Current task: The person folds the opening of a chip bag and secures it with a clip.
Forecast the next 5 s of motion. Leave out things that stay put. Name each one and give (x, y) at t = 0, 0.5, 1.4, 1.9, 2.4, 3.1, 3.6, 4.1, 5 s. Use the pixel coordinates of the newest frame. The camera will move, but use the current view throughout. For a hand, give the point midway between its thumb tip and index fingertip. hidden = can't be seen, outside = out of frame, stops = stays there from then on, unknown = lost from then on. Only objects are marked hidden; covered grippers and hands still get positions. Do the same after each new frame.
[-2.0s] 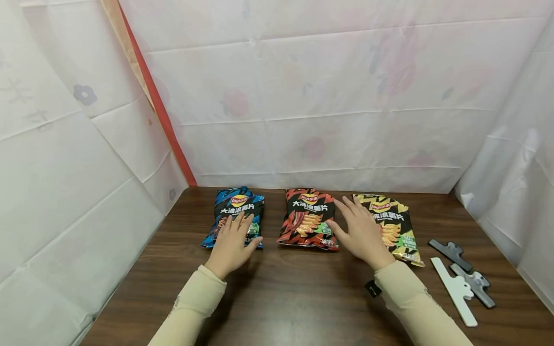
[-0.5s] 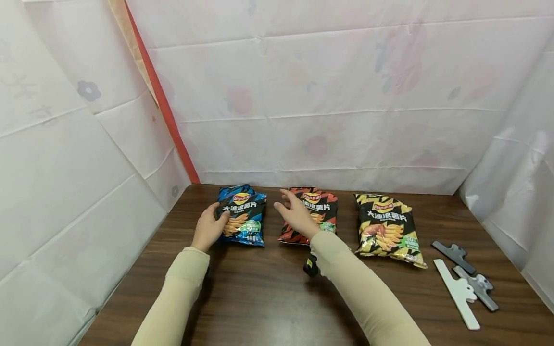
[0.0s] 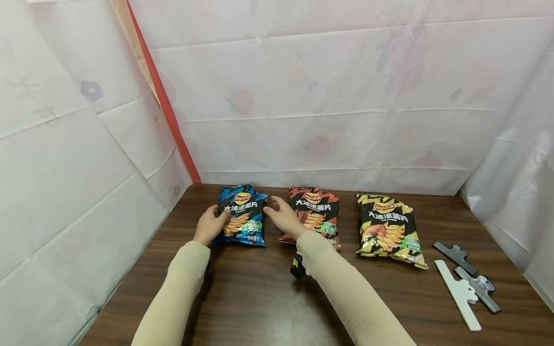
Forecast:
blue chip bag: (241, 215) (241, 215) (240, 216) (241, 216) (242, 218) (242, 221) (245, 222) (250, 224) (258, 231)
left hand: (212, 208) (211, 211) (214, 214) (214, 214) (213, 215) (216, 217) (219, 218) (224, 221) (231, 226)
right hand: (260, 202) (255, 210) (251, 215) (251, 215) (253, 216) (256, 217) (260, 219) (266, 223) (275, 231)

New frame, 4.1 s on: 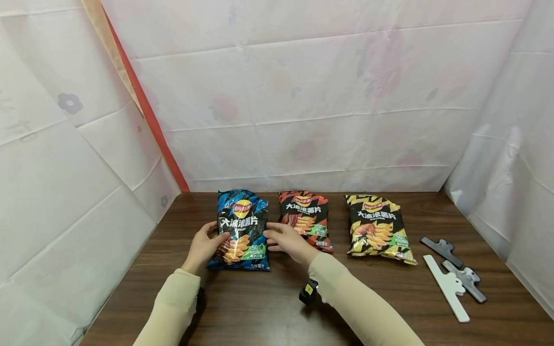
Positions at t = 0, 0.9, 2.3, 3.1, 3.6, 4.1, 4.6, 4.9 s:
blue chip bag: (241, 231) (249, 237) (260, 244) (276, 246) (285, 246) (293, 246) (298, 247) (300, 248)
left hand: (214, 228) (221, 233) (231, 240) (248, 241) (257, 241) (262, 243) (268, 242) (268, 241)
right hand: (257, 228) (267, 236) (283, 240) (292, 240) (303, 241) (308, 242) (313, 244) (314, 245)

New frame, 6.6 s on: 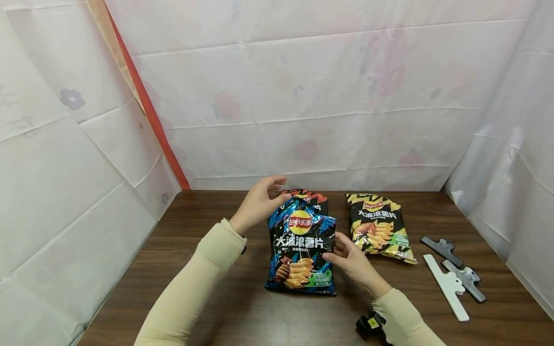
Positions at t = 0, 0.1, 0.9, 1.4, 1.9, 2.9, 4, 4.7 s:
left hand: (282, 187) (288, 190) (301, 203) stops
right hand: (316, 244) (316, 244) (316, 245) (316, 246) (324, 236) (324, 229) stops

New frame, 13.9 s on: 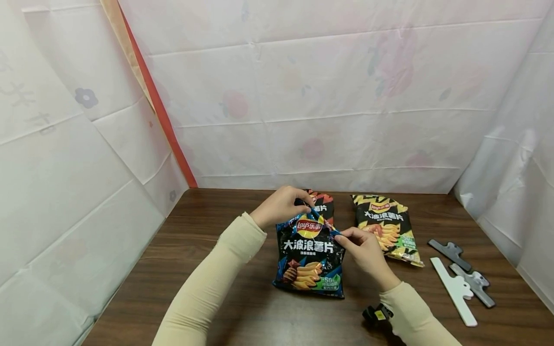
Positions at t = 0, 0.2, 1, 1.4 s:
right hand: (330, 239) (330, 239) (340, 234) (360, 230)

